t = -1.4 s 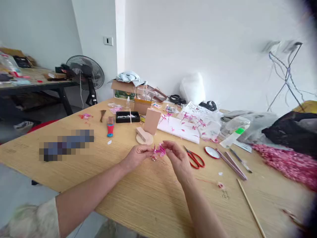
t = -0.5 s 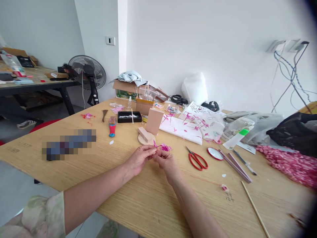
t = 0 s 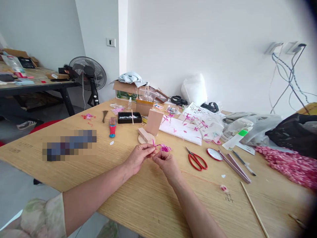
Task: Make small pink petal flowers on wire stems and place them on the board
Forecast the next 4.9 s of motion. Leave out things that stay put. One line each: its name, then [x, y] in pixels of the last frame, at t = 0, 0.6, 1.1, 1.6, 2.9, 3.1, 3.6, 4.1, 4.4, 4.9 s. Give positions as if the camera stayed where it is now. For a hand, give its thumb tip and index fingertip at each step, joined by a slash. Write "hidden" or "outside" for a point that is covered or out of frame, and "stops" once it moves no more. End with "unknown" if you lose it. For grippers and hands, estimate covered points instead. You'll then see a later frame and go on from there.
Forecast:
pink petal flower on wire stem: [155, 145] [153, 146] [157, 153] [157, 151] [158, 146] [164, 156] [161, 148] [170, 174] [157, 146] [171, 173]
left hand: [156, 149]/[157, 150] [155, 149]/[156, 151] [158, 155]/[159, 161] [157, 153]/[159, 158] [155, 147]/[156, 152] [161, 161]/[164, 166] [161, 152]/[161, 156] [167, 171]/[169, 178] [157, 150]/[159, 152] [168, 172]/[171, 179]
right hand: [152, 157]/[155, 161] [159, 152]/[158, 155] [159, 152]/[160, 156] [160, 151]/[161, 154] [158, 169]/[157, 176] [169, 155]/[170, 163] [166, 167]/[166, 173] [168, 156]/[167, 149] [164, 167]/[163, 175] [168, 155]/[165, 149]

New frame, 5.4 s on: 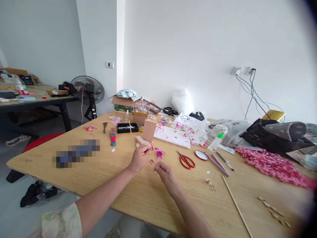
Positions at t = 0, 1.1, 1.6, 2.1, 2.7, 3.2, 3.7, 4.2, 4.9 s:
pink petal flower on wire stem: [153, 147] [158, 154] [156, 153] [151, 147] [153, 151] [153, 150] [151, 147] [153, 151] [153, 152]
small pale pink petal on wire: hidden hidden hidden hidden hidden [172, 154] [159, 151] [159, 151] [156, 153]
left hand: [152, 150]/[155, 152] [158, 156]/[159, 160] [155, 153]/[155, 157] [151, 151]/[151, 151] [153, 153]/[153, 156] [152, 152]/[152, 154] [151, 150]/[151, 150] [152, 153]/[154, 151] [153, 154]/[154, 154]
right hand: [156, 167]/[157, 173] [161, 150]/[162, 152] [163, 148]/[161, 153] [167, 155]/[164, 156] [161, 160]/[161, 160] [172, 150]/[172, 152] [162, 153]/[161, 154] [163, 154]/[159, 155] [159, 155]/[156, 155]

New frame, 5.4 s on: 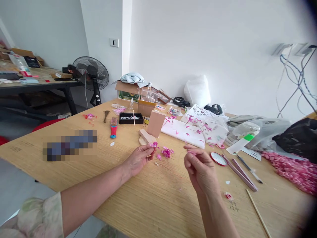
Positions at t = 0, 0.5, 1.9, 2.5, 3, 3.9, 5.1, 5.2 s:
pink petal flower on wire stem: [155, 145] [156, 148] [159, 153] [159, 154] [160, 154] [160, 155] [157, 153] [158, 155]
small pale pink petal on wire: [188, 145] [160, 154] hidden hidden hidden hidden hidden hidden
left hand: [154, 150]/[155, 148] [156, 152]/[158, 154] [159, 154]/[161, 159] [160, 155]/[162, 161] [159, 154]/[162, 159] [159, 156]/[161, 160] [155, 152]/[156, 158] [155, 155]/[157, 161]
right hand: [186, 153]/[187, 153] [161, 159]/[158, 160] [163, 157]/[159, 158] [163, 157]/[160, 158] [163, 158]/[159, 153] [167, 156]/[161, 155] [159, 166]/[158, 171] [161, 166]/[160, 171]

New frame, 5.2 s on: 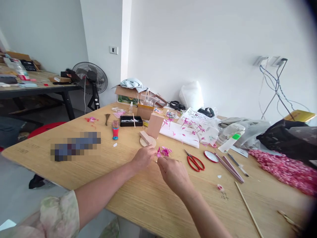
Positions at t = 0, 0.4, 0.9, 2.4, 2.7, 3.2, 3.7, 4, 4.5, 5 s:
pink petal flower on wire stem: [158, 153] [164, 152] [171, 169] [159, 151] [162, 154] [158, 149] [155, 143] stops
small pale pink petal on wire: hidden hidden hidden hidden [170, 150] [182, 136] [159, 152] [158, 151] [157, 149] [156, 149]
left hand: [156, 154]/[158, 159] [163, 151]/[165, 156] [169, 166]/[173, 174] [158, 154]/[159, 156] [160, 155]/[163, 159] [157, 150]/[157, 154] [154, 147]/[156, 148] stops
right hand: [162, 162]/[161, 167] [166, 154]/[167, 160] [171, 152]/[172, 159] [173, 148]/[171, 150] [172, 150]/[171, 152] [183, 137]/[179, 136] [161, 152]/[159, 154] [158, 155]/[156, 157] [156, 152]/[155, 154] [158, 152]/[154, 153]

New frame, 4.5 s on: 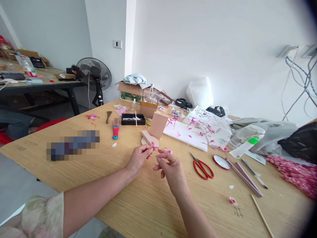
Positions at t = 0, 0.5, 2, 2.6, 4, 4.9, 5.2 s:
pink petal flower on wire stem: [155, 147] [155, 149] [158, 154] [160, 155] [158, 151] [156, 150] [154, 146]
left hand: [154, 149]/[155, 152] [156, 150]/[157, 154] [159, 154]/[162, 159] [159, 157]/[162, 157] [155, 152]/[158, 154] [154, 152]/[157, 153] [152, 148]/[155, 148]

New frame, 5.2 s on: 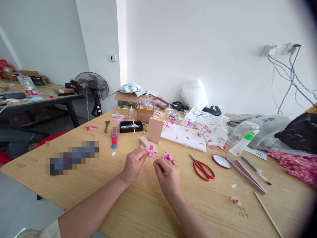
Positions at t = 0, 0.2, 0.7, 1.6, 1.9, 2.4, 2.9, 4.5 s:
pink petal flower on wire stem: [151, 151] [152, 152] [164, 171] [164, 171] [157, 160] [168, 173] [164, 175] [169, 182]
left hand: [150, 154]/[152, 154] [151, 155]/[155, 158] [160, 172]/[166, 175] [159, 175]/[166, 175] [155, 159]/[158, 161] [164, 174]/[168, 175] [160, 176]/[164, 176] [163, 179]/[167, 182]
right hand: [156, 162]/[154, 167] [153, 167]/[151, 173] [159, 158]/[159, 162] [160, 160]/[162, 167] [158, 170]/[161, 176] [161, 160]/[165, 168] [158, 173]/[164, 182] [161, 164]/[168, 171]

